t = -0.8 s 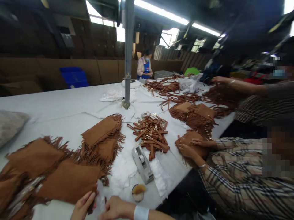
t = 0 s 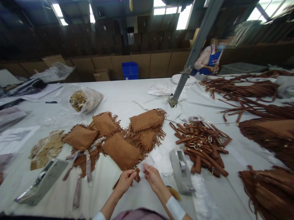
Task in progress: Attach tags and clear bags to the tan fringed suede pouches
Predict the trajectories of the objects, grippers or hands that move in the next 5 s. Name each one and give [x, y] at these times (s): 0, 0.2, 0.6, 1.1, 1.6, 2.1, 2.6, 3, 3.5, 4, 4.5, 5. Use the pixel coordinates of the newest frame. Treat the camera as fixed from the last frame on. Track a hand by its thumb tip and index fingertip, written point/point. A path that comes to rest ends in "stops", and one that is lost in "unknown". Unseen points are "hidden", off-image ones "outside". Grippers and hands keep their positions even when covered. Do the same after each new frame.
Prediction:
long narrow clear plastic bag: [146, 165] [145, 165] [148, 165] [143, 165] [143, 162] [139, 165] [120, 201] [116, 198] [116, 196] [124, 181] [117, 198] [117, 199]
left hand: [137, 171]/[137, 180] [137, 171]/[137, 179] [137, 172]/[136, 180] [137, 173]/[139, 172] [136, 176]/[133, 162] [132, 173]/[132, 174] unknown
right hand: [144, 164]/[146, 168] [143, 164]/[145, 168] [144, 164]/[146, 168] [140, 166]/[141, 171] [138, 166]/[139, 172] [133, 172]/[133, 173] [132, 184]/[127, 179] [127, 173]/[127, 177] [128, 170]/[128, 176] [130, 168]/[130, 175] [124, 178]/[127, 179] [124, 180]/[125, 180]

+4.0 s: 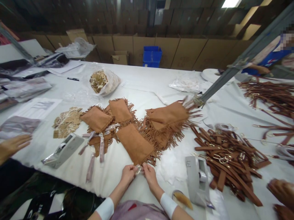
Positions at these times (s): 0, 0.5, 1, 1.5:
long narrow clear plastic bag: [135, 174] [127, 188] [127, 190] [132, 177]
left hand: [140, 166]/[137, 171] [137, 166]/[135, 172] [137, 171]/[136, 177] [136, 172]/[137, 176]
right hand: [143, 163]/[142, 170] [135, 171]/[137, 173] [135, 172]/[136, 173] [138, 165]/[138, 169]

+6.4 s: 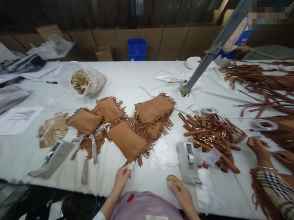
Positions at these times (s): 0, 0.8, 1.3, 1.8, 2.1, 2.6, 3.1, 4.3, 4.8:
long narrow clear plastic bag: [130, 167] [128, 173] [129, 172] [130, 171] [131, 170] [130, 173] [129, 180] [128, 186] [128, 187]
left hand: [131, 168]/[131, 173] [130, 168]/[133, 173] [130, 170]/[130, 164] [131, 165]/[131, 172] [130, 167]/[131, 171] [131, 165]/[132, 174] [132, 165]/[133, 172] [135, 176]/[134, 172] [127, 167]/[127, 164]

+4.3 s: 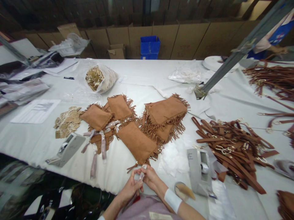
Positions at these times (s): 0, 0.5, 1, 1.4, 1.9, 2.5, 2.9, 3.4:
long narrow clear plastic bag: [135, 189] [135, 189] [137, 177] [141, 173] hidden hidden hidden hidden
small translucent white wrapping sheet: hidden hidden hidden hidden [173, 157] [173, 162] [170, 158] [157, 158]
left hand: [142, 180]/[141, 175] [134, 168]/[134, 165] [139, 168]/[140, 169] [143, 163]/[144, 166] [148, 159]/[147, 165] stops
right hand: [140, 168]/[143, 168] [142, 167]/[144, 167] [141, 168]/[138, 168] [146, 165]/[142, 168] [174, 166]/[172, 167] [177, 162]/[175, 164] [168, 157]/[169, 161] [156, 156]/[158, 161]

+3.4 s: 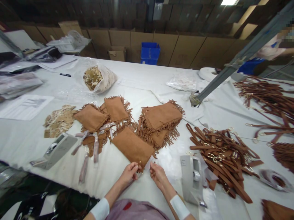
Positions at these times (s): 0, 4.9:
small translucent white wrapping sheet: [150, 163] [130, 178]
left hand: [139, 165]/[140, 168] [133, 178]/[131, 178]
right hand: [150, 161]/[151, 166] [133, 169]/[135, 172]

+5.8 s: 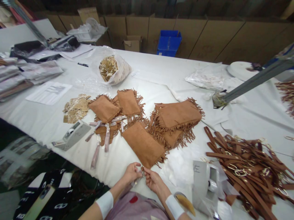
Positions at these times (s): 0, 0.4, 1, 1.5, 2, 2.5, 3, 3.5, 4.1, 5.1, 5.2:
long narrow clear plastic bag: [130, 185] [130, 185] [130, 183] [130, 183] [134, 178] [136, 184] [135, 181] [133, 183] [131, 179] stops
small translucent white wrapping sheet: [140, 171] [138, 174] [139, 172] [137, 173] [137, 173] [139, 176] [138, 174] [135, 178] stops
left hand: [145, 175]/[142, 166] [142, 173]/[138, 176] [139, 168]/[137, 176] [138, 173]/[137, 179] [139, 165]/[141, 174] [141, 172]/[138, 175] [140, 170]/[137, 165] [137, 172]/[134, 162] [137, 166]/[133, 160] [136, 171]/[136, 173] [136, 171]/[135, 173]
right hand: [143, 166]/[144, 169] [142, 165]/[144, 171] [147, 163]/[146, 169] [145, 164]/[144, 169] [144, 166]/[144, 167] [145, 166]/[146, 168] [147, 167]/[149, 173] [137, 170]/[139, 174] [136, 169]/[138, 170] [135, 170]/[136, 172] [135, 170]/[136, 172]

